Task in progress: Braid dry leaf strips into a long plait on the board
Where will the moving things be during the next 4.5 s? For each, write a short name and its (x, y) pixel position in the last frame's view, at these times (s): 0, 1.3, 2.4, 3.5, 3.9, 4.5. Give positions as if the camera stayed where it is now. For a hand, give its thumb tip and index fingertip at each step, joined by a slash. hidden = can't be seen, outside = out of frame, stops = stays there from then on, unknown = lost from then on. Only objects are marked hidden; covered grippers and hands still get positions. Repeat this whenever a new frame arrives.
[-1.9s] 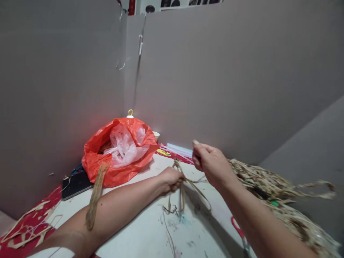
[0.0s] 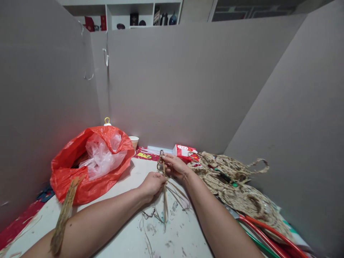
dry leaf plait with loose strands: (164, 176) (162, 173) (164, 182) (160, 186) (156, 184) (158, 182)
left hand: (170, 179)/(163, 182) (165, 176)/(162, 177) (165, 180)/(162, 181) (164, 186)/(160, 187) (160, 185)/(156, 186) (160, 184)/(158, 189)
right hand: (161, 157)/(162, 158) (164, 153)/(160, 157) (159, 159)/(159, 157) (159, 158)/(159, 161) (156, 188)/(157, 190) (158, 182)/(164, 188)

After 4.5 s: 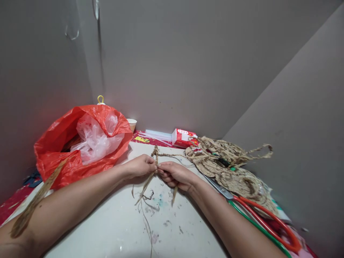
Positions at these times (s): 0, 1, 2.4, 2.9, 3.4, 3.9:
right hand: (156, 167)/(163, 172) (156, 170)/(162, 174) (158, 176)/(159, 185) (160, 165)/(168, 177) (156, 164)/(162, 175) (156, 163)/(162, 174)

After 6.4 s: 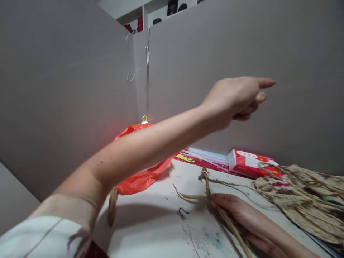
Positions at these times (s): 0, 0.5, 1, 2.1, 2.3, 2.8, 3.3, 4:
dry leaf plait with loose strands: (209, 195) (209, 198) hidden (213, 191) (216, 191) stops
wide dry leaf strip: (113, 201) (113, 201) (113, 194) (227, 238) (240, 246) (205, 222) (179, 216) (176, 206)
left hand: (237, 89)/(243, 94) (133, 157)/(126, 161) (120, 166)/(122, 169) (212, 192)/(207, 196) (228, 201)/(216, 202) (211, 194)/(195, 187) (192, 194)/(184, 188) (194, 191)/(184, 190)

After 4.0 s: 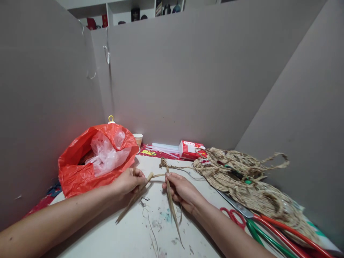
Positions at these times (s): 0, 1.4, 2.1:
wide dry leaf strip: (135, 198) (179, 217) (182, 217)
left hand: (150, 181)/(144, 182) (171, 190)/(165, 189) (172, 191)/(167, 190)

